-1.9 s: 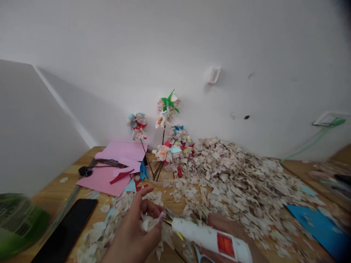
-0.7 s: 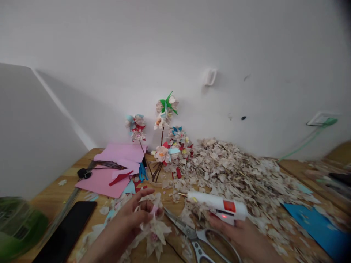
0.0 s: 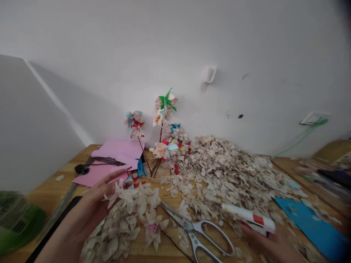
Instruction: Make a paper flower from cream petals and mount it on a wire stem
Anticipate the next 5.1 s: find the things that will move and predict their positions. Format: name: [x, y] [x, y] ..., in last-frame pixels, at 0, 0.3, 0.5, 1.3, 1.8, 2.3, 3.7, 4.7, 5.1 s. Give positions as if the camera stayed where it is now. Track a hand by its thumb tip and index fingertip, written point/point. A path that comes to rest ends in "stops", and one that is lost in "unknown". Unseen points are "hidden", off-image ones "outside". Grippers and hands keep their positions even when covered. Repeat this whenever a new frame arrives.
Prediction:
white hot glue gun: [251, 220] [257, 230] [256, 231] [253, 233] [254, 234] [254, 234] hidden hidden hidden
cream paper flower on a wire stem: [154, 228] [154, 228] [154, 228] [154, 228] [148, 237] [161, 157] [144, 198] [143, 203] [143, 204]
small pink paper piece: [121, 183] [125, 184] [124, 184] [130, 186] [131, 192] [140, 209] hidden hidden hidden
left hand: [121, 183]/[126, 169] [125, 188]/[130, 169] [124, 190]/[129, 169] [130, 189]/[131, 170] [131, 193]/[132, 173] [139, 211]/[143, 182] [147, 210]/[149, 189] [150, 214]/[154, 187] [151, 217]/[154, 188]
right hand: [245, 224]/[240, 220] [249, 235]/[246, 231] [250, 236]/[248, 229] [243, 238]/[241, 224] [198, 255]/[194, 259] [185, 201]/[188, 209] [189, 208]/[194, 216] [191, 210]/[196, 219] [192, 210]/[196, 219]

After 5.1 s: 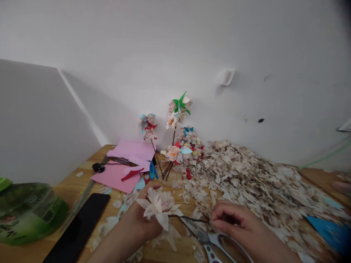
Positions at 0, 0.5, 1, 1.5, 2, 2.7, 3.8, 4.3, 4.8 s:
left hand: [167, 221]/[169, 191] [166, 220]/[167, 189] [166, 224]/[163, 184] [163, 224]/[158, 180] [165, 224]/[156, 180] [164, 228]/[158, 181] unknown
right hand: [210, 219]/[214, 229] [210, 218]/[215, 228] [212, 216]/[216, 227] [213, 218]/[217, 227] [214, 217]/[216, 226] [216, 218]/[219, 227] [214, 221]/[217, 229] stops

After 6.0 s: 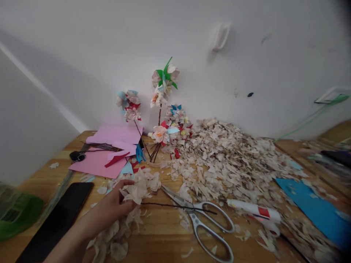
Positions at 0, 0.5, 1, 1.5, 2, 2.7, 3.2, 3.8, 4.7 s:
white hot glue gun: [257, 213] [256, 213] [223, 209] [161, 217] [158, 215] [158, 215] [158, 215] [156, 215] [155, 218]
left hand: [138, 200]/[135, 185] [136, 200]/[134, 187] [136, 202]/[133, 187] [137, 205]/[135, 187] stops

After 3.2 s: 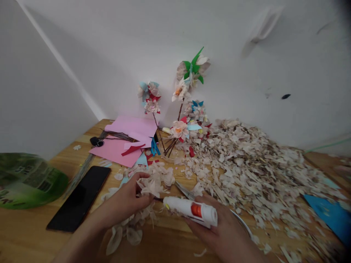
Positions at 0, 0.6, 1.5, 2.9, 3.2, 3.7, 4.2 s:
white hot glue gun: [190, 210] [189, 210] [190, 213] [194, 218] [192, 220] [191, 222] [192, 218]
right hand: [193, 217]/[191, 214] [191, 216]/[192, 218] [192, 219]/[192, 222] [192, 220]/[191, 217] [193, 223]/[192, 220] [194, 222]/[196, 227] [193, 219]/[196, 224]

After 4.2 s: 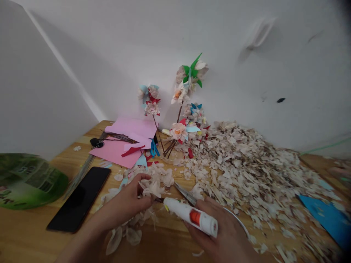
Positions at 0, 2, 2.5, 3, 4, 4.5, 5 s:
white hot glue gun: [190, 215] [273, 213] [293, 233] [292, 232] [289, 231] stops
left hand: [156, 197]/[153, 181] [156, 195]/[153, 181] [158, 196]/[154, 181] [157, 195]/[153, 181] [159, 197]/[156, 181] [158, 204]/[157, 183] unknown
right hand: [192, 218]/[195, 224] [257, 215]/[251, 207] [281, 233]/[274, 227] unknown

